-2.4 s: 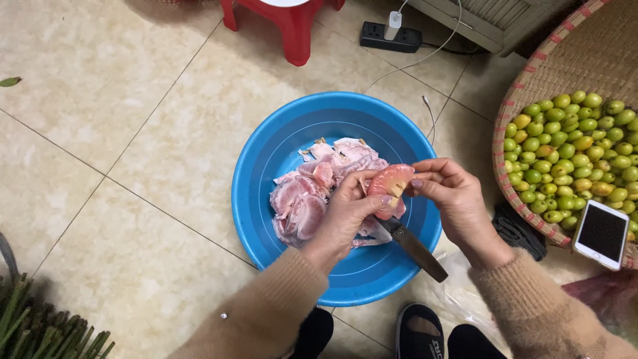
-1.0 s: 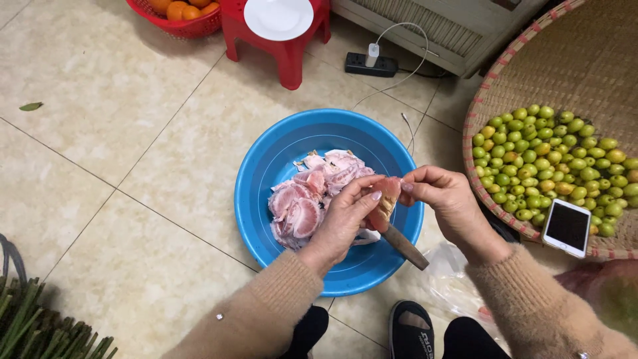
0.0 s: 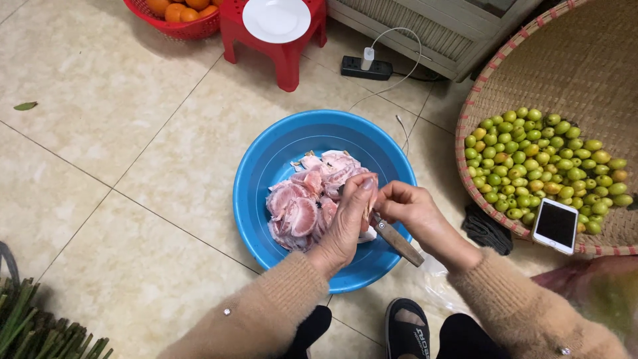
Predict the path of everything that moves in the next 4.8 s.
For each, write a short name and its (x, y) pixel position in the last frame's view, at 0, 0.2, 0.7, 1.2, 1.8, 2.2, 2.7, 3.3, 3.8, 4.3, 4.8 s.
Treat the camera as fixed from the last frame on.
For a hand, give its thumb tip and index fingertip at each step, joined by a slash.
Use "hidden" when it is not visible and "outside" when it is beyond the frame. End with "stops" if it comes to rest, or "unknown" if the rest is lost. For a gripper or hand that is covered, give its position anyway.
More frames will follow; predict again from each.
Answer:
peeled pink pomelo segment: (371, 200) (371, 200) (372, 203) (378, 208) (363, 197) (357, 195) (359, 200) (358, 201) (354, 203) (363, 200) (369, 205)
left hand: (370, 182)/(377, 177) (376, 184)/(378, 177) (368, 181)/(374, 179) (383, 191)/(386, 181) (351, 174)/(365, 169) (347, 170)/(350, 161) (360, 176)/(356, 170) (364, 181)/(364, 176) (345, 171)/(364, 172) (354, 183)/(358, 171) (362, 187)/(362, 178)
right hand: (375, 207)/(375, 206) (376, 209)/(374, 206) (383, 208)/(378, 205) (380, 194)/(379, 201) (383, 198)/(385, 205) (369, 208)/(365, 213) (371, 213)/(374, 213) (397, 187)/(402, 190) (364, 225)/(382, 223) (364, 200)/(369, 193) (376, 196)/(375, 190)

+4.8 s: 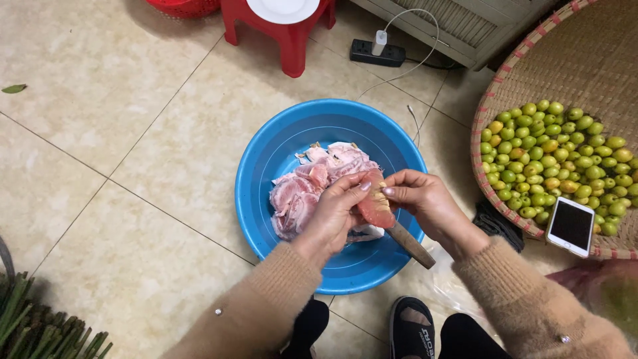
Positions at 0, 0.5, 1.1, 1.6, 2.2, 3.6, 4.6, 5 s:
peeled pink pomelo segment: (375, 200) (373, 202) (371, 201) (369, 201) (363, 200) (370, 188) (364, 178) (351, 183)
left hand: (369, 182)/(369, 172) (368, 183)/(368, 170) (367, 181)/(368, 169) (371, 179)/(369, 165) (366, 181)/(364, 167) (372, 199)/(363, 160) (364, 197)/(353, 152) (344, 196)/(343, 148)
right hand: (383, 192)/(382, 185) (383, 186)/(381, 182) (382, 195)/(380, 186) (382, 195)/(378, 189) (372, 206)/(372, 203) (385, 195)/(383, 199) (388, 199)/(389, 194) (380, 204)/(378, 196)

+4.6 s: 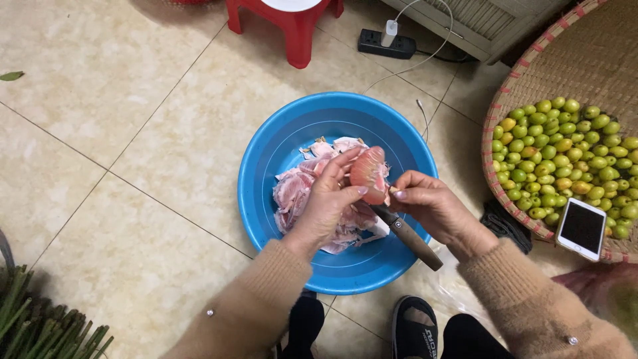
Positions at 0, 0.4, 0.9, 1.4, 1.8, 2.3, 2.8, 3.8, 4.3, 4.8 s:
peeled pink pomelo segment: (370, 176) (356, 180) (341, 185) (330, 180) (333, 169) (355, 170) (359, 171) (380, 175) (373, 177) (368, 172)
knife with wooden handle: (400, 226) (400, 226) (394, 214) (402, 215) (385, 235) (404, 229) (398, 223) (407, 221) (413, 220) (401, 221)
left hand: (370, 195)/(359, 148) (348, 193)/(349, 144) (322, 157)/(346, 150) (307, 153)/(328, 154) (310, 141)/(333, 152) (330, 142)/(358, 168) (331, 148)/(368, 146) (366, 141)/(364, 164) (357, 150)/(362, 157) (350, 151)/(364, 162)
right hand: (394, 196)/(395, 191) (385, 201)/(384, 193) (391, 232)/(387, 189) (405, 225)/(391, 184) (378, 255)/(375, 206) (394, 253)/(393, 205) (390, 249)/(389, 200) (410, 231)/(394, 199) (421, 241)/(406, 183) (394, 244)/(392, 191)

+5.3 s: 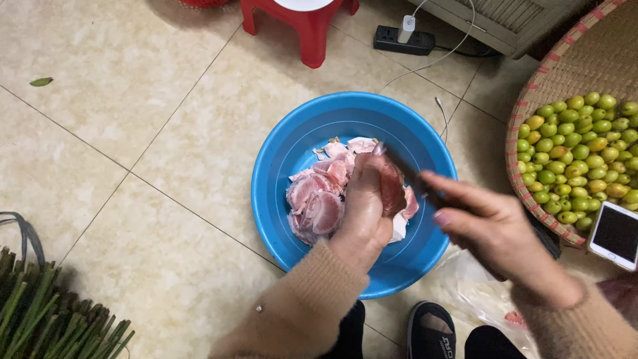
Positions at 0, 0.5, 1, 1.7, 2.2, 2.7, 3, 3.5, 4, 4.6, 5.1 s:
peeled pink pomelo segment: (387, 183) (373, 176) (355, 176) (355, 175) (394, 196) (477, 211) (602, 278) (521, 304) (525, 309) (522, 310) hidden
knife with wooden handle: (431, 193) (449, 200) (407, 227) (400, 228) (413, 235) (413, 235) (413, 235) (413, 235) (413, 235) (413, 235) (390, 223)
left hand: (378, 164)/(379, 158) (339, 145)/(376, 149) (326, 147)/(359, 151) (344, 159)/(345, 150) (377, 177)/(384, 173) (407, 186)/(415, 177) (402, 200)/(410, 188) (400, 210)/(405, 200) (389, 205)/(394, 196) (305, 168)/(301, 155) (342, 225)/(334, 189)
right hand: (438, 221)/(426, 180) (446, 219)/(434, 178) (395, 236)/(401, 202) (399, 240)/(395, 207) (396, 208)/(397, 175) (478, 217)/(477, 193) (599, 280)/(592, 262) (507, 298)/(517, 297) (514, 312)/(527, 310) (503, 276)/(506, 281) (391, 243)/(383, 200)

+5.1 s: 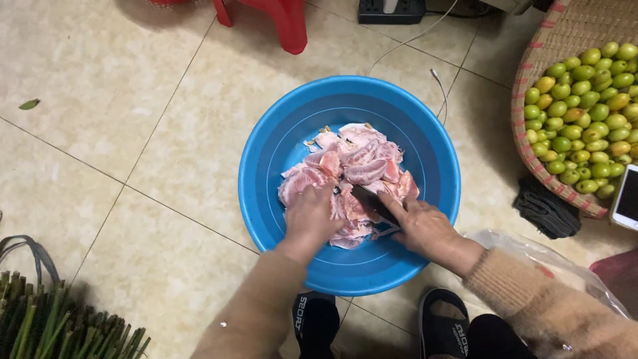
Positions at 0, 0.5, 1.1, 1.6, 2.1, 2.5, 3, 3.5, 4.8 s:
knife with wooden handle: (391, 216) (413, 206) (384, 244) (383, 242) (383, 232) (384, 225) (413, 220) (409, 227) (433, 247)
pomelo segment with pale membrane: (317, 203) (320, 196) (321, 180) (329, 178) (349, 186) (365, 189) (371, 213) (356, 212) (374, 222)
left hand: (341, 222)/(329, 185) (321, 196)/(321, 169) (305, 156)/(321, 153) (314, 158)/(328, 152) (331, 172)/(341, 164) (353, 177)/(360, 183) (365, 180)/(372, 179) (342, 176)/(352, 186) (363, 186)/(374, 187)
right hand: (394, 236)/(382, 191) (412, 207)/(405, 177) (380, 260)/(371, 213) (381, 258)/(372, 212) (381, 249)/(377, 199) (387, 246)/(376, 202) (424, 220)/(395, 196) (410, 246)/(403, 191) (414, 229)/(392, 198)

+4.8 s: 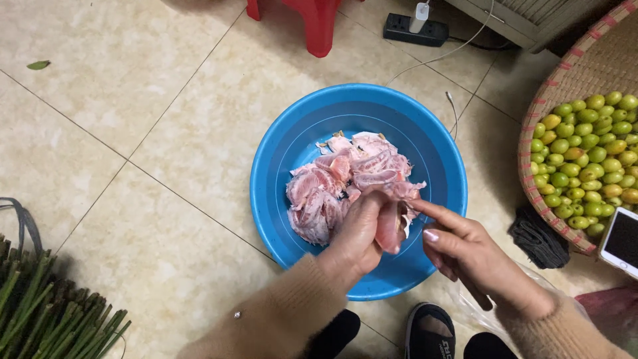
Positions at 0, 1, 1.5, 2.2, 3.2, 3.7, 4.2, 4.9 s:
knife with wooden handle: (447, 255) (454, 216) (455, 238) (430, 199) (434, 218) (437, 231) (437, 231) hidden
pomelo segment with pale membrane: (391, 225) (395, 234) (389, 234) (410, 269) (387, 210) (414, 204) (421, 202) (396, 191)
left hand: (387, 189)/(396, 192) (401, 211)/(412, 199) (410, 220)/(414, 218) (420, 264)/(431, 266) (377, 172)/(390, 182) (412, 182)/(417, 177) (414, 184)/(426, 169) (398, 180)/(388, 145)
right hand: (430, 237)/(411, 206) (457, 209)/(428, 183) (442, 221)/(427, 187) (416, 209)/(419, 183) (394, 208)/(391, 204) (427, 189)/(425, 201) (442, 190)/(438, 205) (398, 218)/(400, 221)

